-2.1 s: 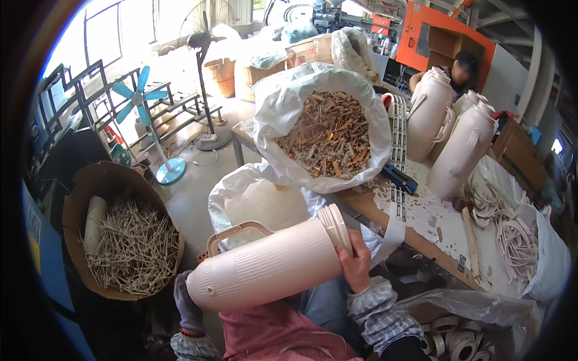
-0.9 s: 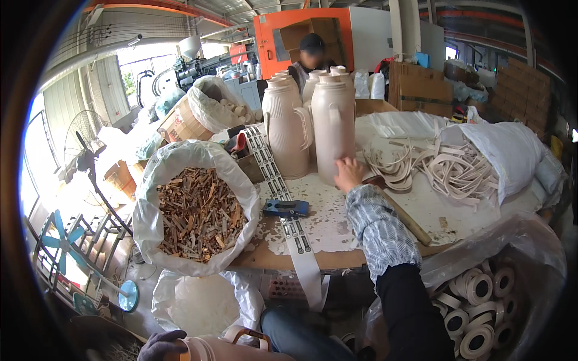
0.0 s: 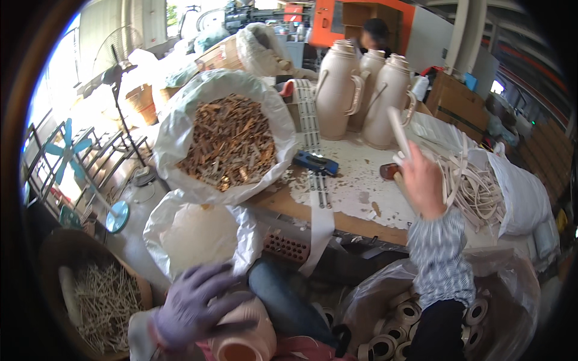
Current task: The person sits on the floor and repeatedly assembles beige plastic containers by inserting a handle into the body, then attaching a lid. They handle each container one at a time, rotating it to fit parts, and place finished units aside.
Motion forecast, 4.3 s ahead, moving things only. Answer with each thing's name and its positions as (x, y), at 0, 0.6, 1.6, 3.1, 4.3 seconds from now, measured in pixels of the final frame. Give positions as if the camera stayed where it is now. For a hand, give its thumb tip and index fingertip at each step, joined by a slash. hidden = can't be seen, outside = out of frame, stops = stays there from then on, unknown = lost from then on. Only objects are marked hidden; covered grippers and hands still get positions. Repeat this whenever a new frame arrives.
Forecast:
beige ribbed thermos body: (242, 329) (249, 333) (292, 322) (389, 108) (389, 108)
curved beige carry handle: (399, 134) (245, 220) (222, 262) (387, 111) (387, 111)
left hand: (247, 322)/(250, 292) (216, 302)/(210, 276) (213, 325)/(221, 322) (203, 311)/(206, 302) outside
right hand: (404, 165)/(405, 149) (269, 279)/(258, 270) (259, 296)/(246, 290) (358, 151)/(360, 135) (329, 190)/(328, 187)

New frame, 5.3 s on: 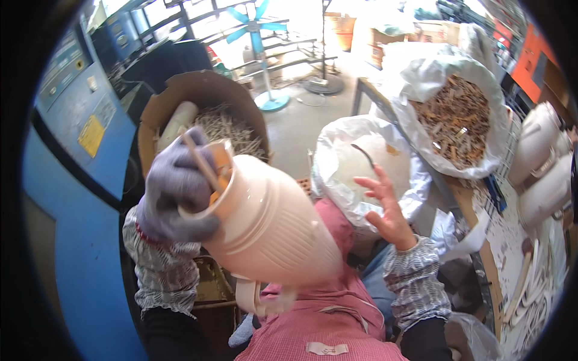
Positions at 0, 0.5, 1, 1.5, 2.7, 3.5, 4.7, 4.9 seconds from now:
beige ribbed thermos body: (271, 226) (351, 238) (358, 240) (353, 242) (309, 206) (241, 191) (393, 197) (385, 201)
small dark label sticker: (364, 155) (375, 197) (382, 232) (348, 239) hidden hidden hidden hidden
left hand: (227, 215)/(211, 206) (352, 174)/(343, 178) (340, 199)/(336, 166) (336, 228)/(334, 187) (267, 175)/(262, 151) (202, 154)/(193, 141) (429, 225)/(448, 173) (421, 231)/(447, 181)
right hand: (365, 215)/(376, 167) (382, 258)/(408, 219) (387, 238)/(389, 229) (359, 235)/(363, 235) (348, 247)/(361, 226) (380, 190)/(380, 183) (439, 209)/(438, 199) (429, 218)/(426, 215)

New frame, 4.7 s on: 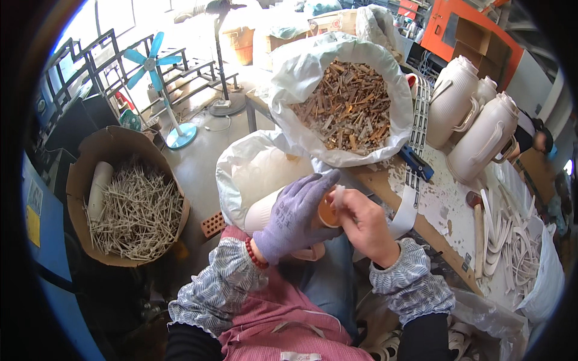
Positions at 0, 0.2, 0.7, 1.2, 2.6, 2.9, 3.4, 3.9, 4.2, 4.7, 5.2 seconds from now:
beige ribbed thermos body: (282, 217) (276, 222) (276, 225) (282, 230) (282, 295) (293, 304) (296, 307) (295, 307) (301, 304) (295, 306) (296, 308)
small copper-brown trim strip: hidden hidden hidden hidden hidden (363, 137) (282, 266) (283, 266) (284, 267) (285, 267) hidden
left hand: (335, 231)/(335, 174) (330, 238)/(337, 182) (326, 251)/(335, 199) (327, 261)/(342, 225) (258, 277)/(257, 261) (276, 275)/(280, 263) (276, 276)/(282, 268) (279, 271)/(278, 272) (282, 266)/(280, 271) (281, 275)/(286, 267) (286, 270)/(285, 273)
right hand: (340, 211)/(334, 202) (334, 223)/(329, 221) (328, 238)/(326, 233) (328, 254)/(325, 248) (348, 145)/(353, 145) (360, 142)/(363, 139) (295, 269)/(292, 262) (293, 274)/(292, 267) (323, 174)/(323, 170) (295, 271)/(291, 262) (297, 273)/(294, 266)

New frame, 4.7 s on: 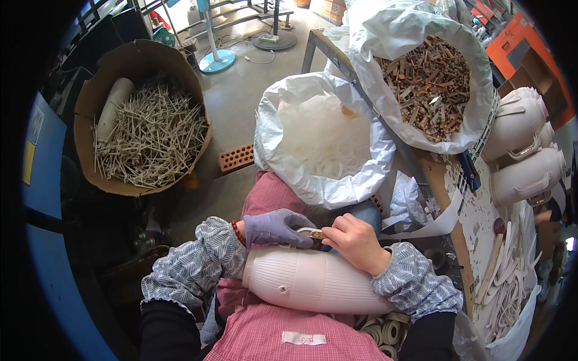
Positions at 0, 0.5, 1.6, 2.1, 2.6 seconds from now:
beige ribbed thermos body: (316, 282) (316, 283) (319, 278) (305, 290) (297, 260)
small copper-brown trim strip: (318, 236) hidden (320, 218) (298, 267) (282, 299)
left hand: (312, 244)/(316, 234) (319, 240)/(313, 240) (311, 225)/(320, 192) (291, 259)/(313, 219) (272, 304)/(277, 288)
right hand: (327, 243)/(327, 232) (328, 246)/(329, 238) (336, 234)/(331, 226) (307, 280)/(293, 270) (291, 310)/(293, 298)

